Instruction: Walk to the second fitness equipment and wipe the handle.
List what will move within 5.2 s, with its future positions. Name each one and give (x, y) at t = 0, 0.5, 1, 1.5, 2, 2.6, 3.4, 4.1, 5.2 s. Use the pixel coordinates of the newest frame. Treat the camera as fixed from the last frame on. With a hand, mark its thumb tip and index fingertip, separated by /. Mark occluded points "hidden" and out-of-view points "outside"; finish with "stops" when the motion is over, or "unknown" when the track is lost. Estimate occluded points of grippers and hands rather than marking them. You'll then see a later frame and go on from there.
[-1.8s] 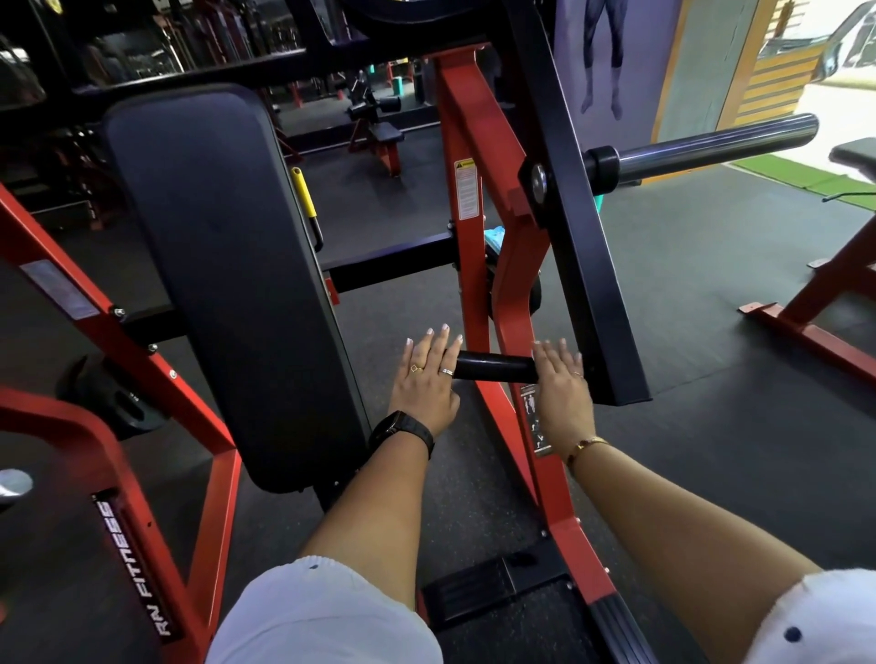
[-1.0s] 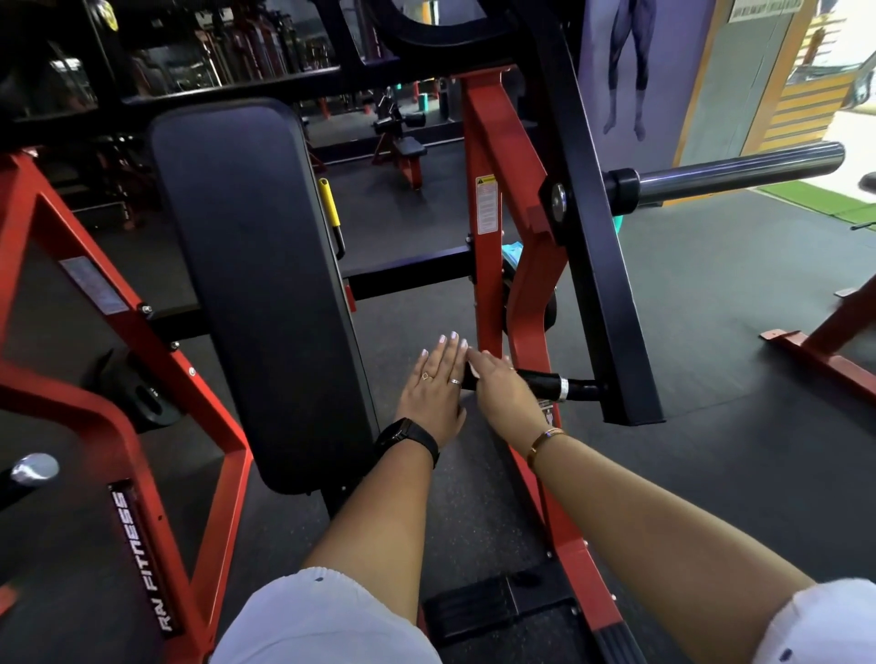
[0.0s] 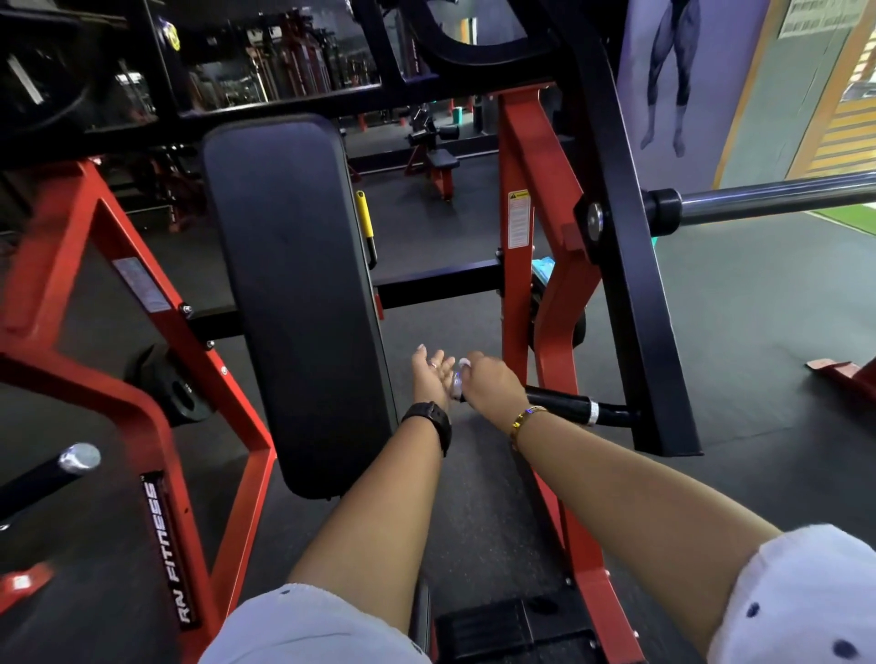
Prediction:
white folded wet wipe: (463, 366) (445, 370) (432, 385) (481, 370) (540, 385) (520, 392) (488, 391) hidden (506, 381)
left hand: (422, 350)/(449, 355) (389, 365)/(434, 372) (381, 370)/(441, 371) (464, 359)/(466, 344) (491, 406)/(485, 353) (474, 409)/(475, 350) (450, 421)/(458, 358) (483, 404)/(483, 350) (496, 397)/(485, 356)
right hand: (463, 365)/(468, 372) (445, 377)/(450, 371) (437, 398)/(438, 390) (484, 367)/(490, 377) (542, 399)/(536, 384) (537, 408)/(520, 368) (516, 413)/(497, 382) (513, 422)/(482, 384) (514, 395)/(501, 375)

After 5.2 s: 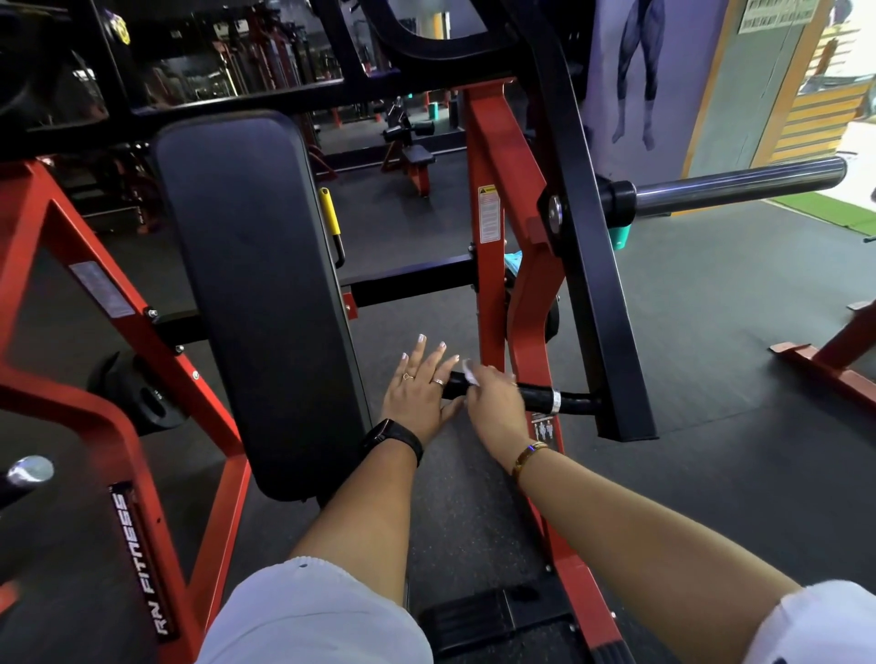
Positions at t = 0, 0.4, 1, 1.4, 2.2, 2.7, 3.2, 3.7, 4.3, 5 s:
white folded wet wipe: (469, 375) (514, 387) (480, 390) (519, 388) (528, 384) (505, 367) (433, 348) (401, 367) (427, 377) (456, 387)
left hand: (460, 391)/(449, 350) (465, 392)/(449, 350) (464, 392)/(447, 347) (463, 401)/(460, 369) (465, 392)/(465, 355) (469, 379)/(466, 345) (373, 343)/(394, 348) (357, 357)/(397, 363) (347, 363)/(396, 368) (352, 365)/(410, 364)
right hand: (477, 388)/(465, 369) (516, 390)/(507, 369) (488, 396)/(478, 372) (525, 401)/(513, 365) (533, 389)/(530, 371) (507, 374)/(506, 375) (432, 351)/(438, 354) (409, 369)/(408, 362) (398, 398)/(399, 389) (492, 403)/(461, 401)

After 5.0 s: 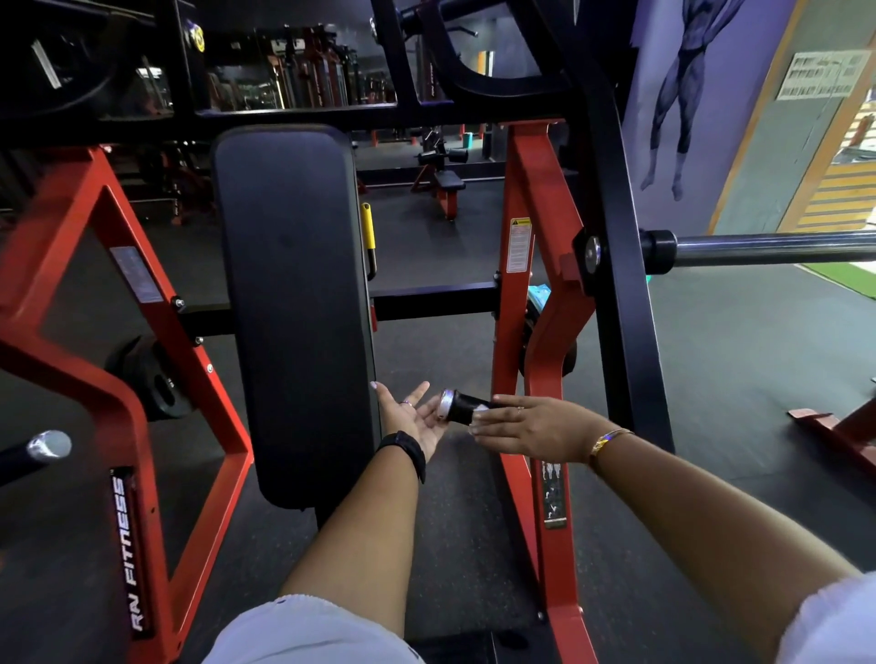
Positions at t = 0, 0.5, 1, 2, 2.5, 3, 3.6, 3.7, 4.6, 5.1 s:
white folded wet wipe: (479, 415) (480, 406) (433, 403) (456, 387) (500, 405) (550, 436) hidden hidden (479, 427) (569, 418)
left hand: (378, 380)/(433, 385) (387, 377)/(439, 383) (380, 377)/(430, 387) (399, 367)/(441, 381) (473, 416)/(481, 372) (475, 419)/(479, 370) (483, 451)/(492, 407) (474, 448)/(484, 401) (474, 435)/(476, 382) (512, 445)/(515, 394)
right hand: (514, 435)/(482, 429) (503, 418)/(483, 388) (461, 426)/(439, 406) (464, 395)/(454, 392) (508, 408)/(505, 405) (595, 491)/(555, 434) (550, 409)/(556, 429) (529, 401)/(535, 421) (523, 459)/(508, 449) (599, 442)/(571, 417)

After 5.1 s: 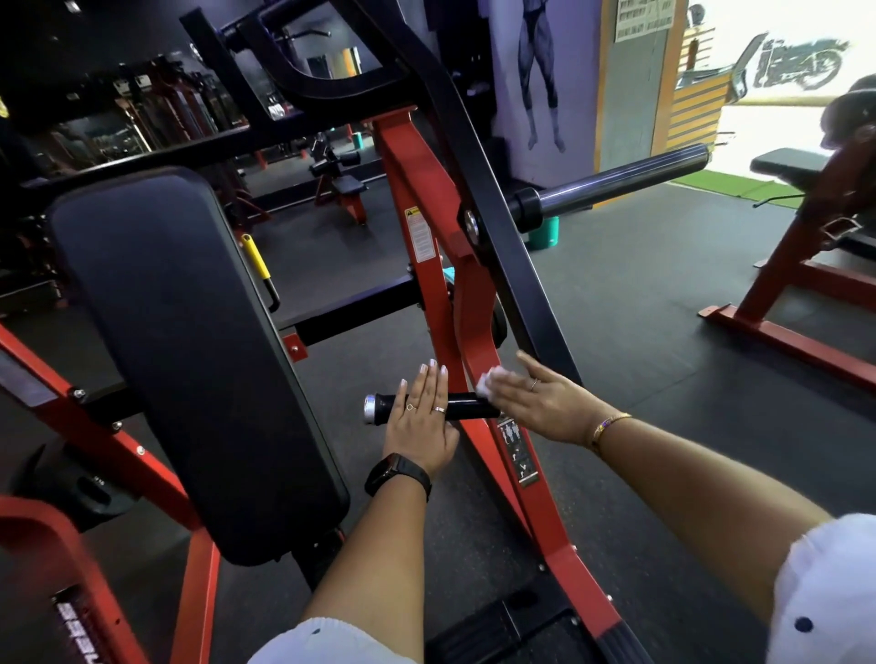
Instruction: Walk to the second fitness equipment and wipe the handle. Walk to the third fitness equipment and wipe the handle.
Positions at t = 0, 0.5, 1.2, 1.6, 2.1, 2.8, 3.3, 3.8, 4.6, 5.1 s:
white folded wet wipe: (487, 385) (513, 460) (409, 434) (393, 400) (390, 395) (452, 376) (437, 379) (544, 434) outside outside
left hand: (442, 427)/(434, 379) (440, 428)/(437, 378) (393, 428)/(392, 386) (355, 371)/(370, 362) (338, 385)/(360, 373) (373, 361)/(380, 347) (432, 367)/(435, 372) (531, 413)/(539, 416) outside outside
right hand: (518, 398)/(489, 383) (522, 466)/(525, 438) (411, 431)/(399, 423) (409, 411)/(394, 386) (440, 423)/(396, 398) (465, 375)/(445, 365) (439, 386)/(433, 371) (582, 419)/(558, 423) outside outside

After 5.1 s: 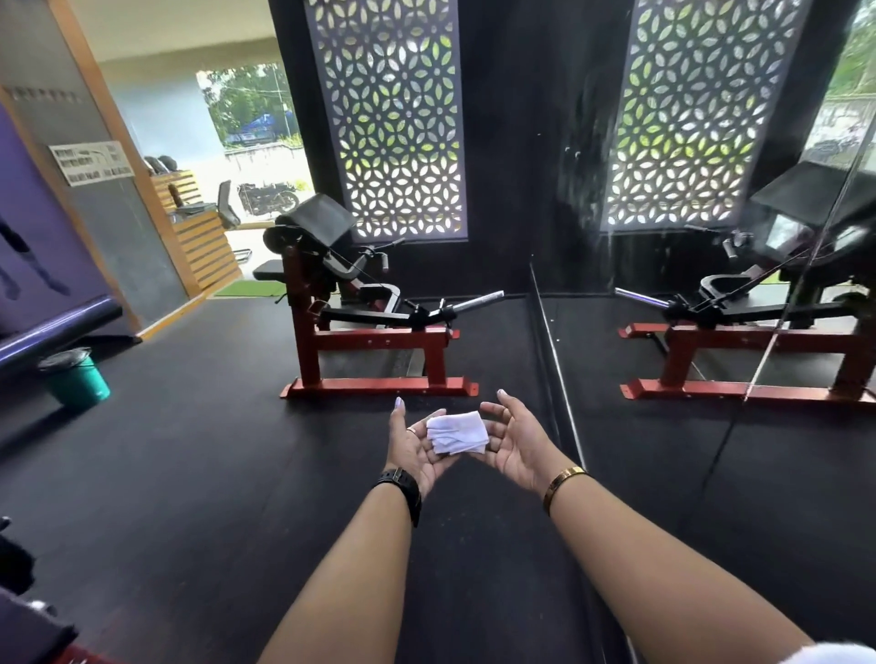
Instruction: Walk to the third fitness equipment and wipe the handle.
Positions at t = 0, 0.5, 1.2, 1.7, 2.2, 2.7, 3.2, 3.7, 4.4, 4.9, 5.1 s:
white folded wet wipe: (457, 433) (461, 367) (392, 324) (364, 282) (298, 274) (208, 277) (131, 278) (7, 302) outside outside outside
left hand: (408, 396)/(451, 417) (420, 340)/(454, 359) (356, 302)/(384, 317) (333, 268)/(356, 280) (265, 261)/(287, 272) (174, 267)/(199, 277) (93, 269)/(119, 277) outside outside outside outside
right hand: (495, 394)/(476, 411) (487, 336)/(472, 354) (405, 295)/(397, 312) (370, 259)/(365, 272) (300, 253)/(296, 266) (208, 259)/(206, 270) (124, 262)/(122, 275) (1, 285)/(1, 300) outside outside outside

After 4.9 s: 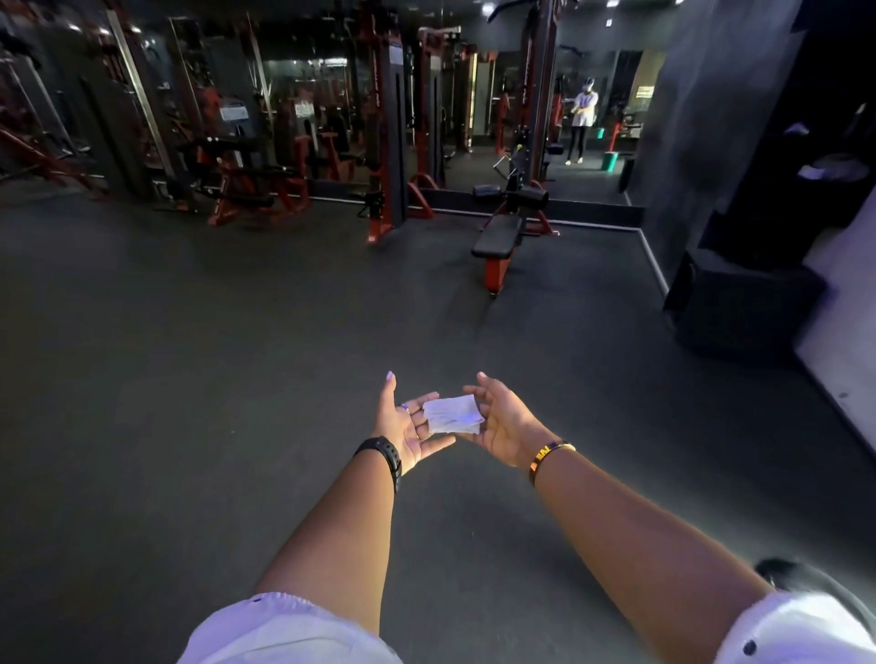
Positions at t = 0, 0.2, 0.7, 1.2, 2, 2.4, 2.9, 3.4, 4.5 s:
white folded wet wipe: (453, 415) (431, 343) (438, 265) (426, 222) (417, 181) (411, 169) (395, 158) (398, 148) (396, 137)
left hand: (398, 371)/(444, 401) (387, 309)/(425, 335) (409, 237)/(433, 257) (403, 205)/(421, 220) (401, 168)/(414, 180) (397, 159)/(408, 170) (382, 148)/(392, 158) (387, 140)/(396, 149) (389, 129)/(396, 135)
right hand: (477, 376)/(459, 393) (451, 314)/(437, 330) (452, 241)/(441, 254) (436, 205)/(428, 216) (425, 168)/(419, 176) (417, 158)/(412, 165) (400, 148)/(396, 154) (403, 138)/(399, 144) (400, 136)/(398, 134)

